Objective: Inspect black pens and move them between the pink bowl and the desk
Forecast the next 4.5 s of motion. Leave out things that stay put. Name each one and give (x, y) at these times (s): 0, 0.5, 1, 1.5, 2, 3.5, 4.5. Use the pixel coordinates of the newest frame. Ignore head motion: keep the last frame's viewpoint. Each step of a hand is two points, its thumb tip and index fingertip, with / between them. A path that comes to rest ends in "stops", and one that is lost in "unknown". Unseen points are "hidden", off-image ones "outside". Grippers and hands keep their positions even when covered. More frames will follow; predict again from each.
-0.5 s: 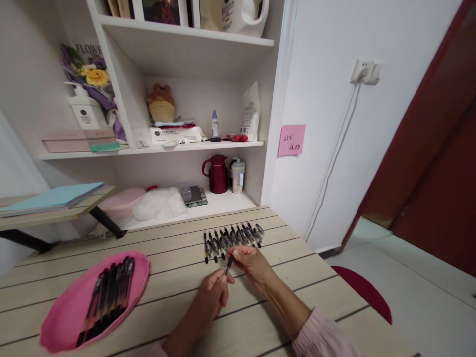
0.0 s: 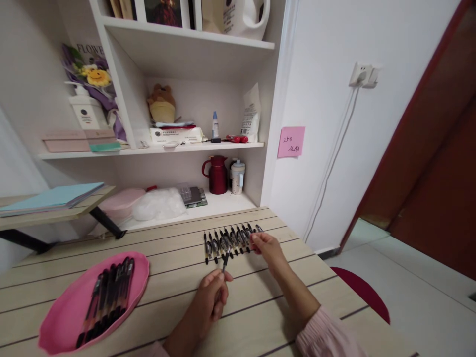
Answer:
clear and black pen cap: (260, 228) (258, 228) (238, 239) (234, 244) (229, 257) (231, 264) (230, 267)
left hand: (226, 274)/(230, 281) (223, 272)/(227, 279) (226, 274)/(228, 280) (227, 274)/(230, 281) (228, 275)/(230, 282) (226, 273)/(231, 281) (229, 282)/(232, 291)
right hand: (252, 235)/(250, 239) (260, 230)/(260, 226) (240, 235)/(241, 237) (232, 245)/(232, 245) (227, 255)/(228, 256) (237, 255)/(230, 251) (231, 257)/(229, 262)

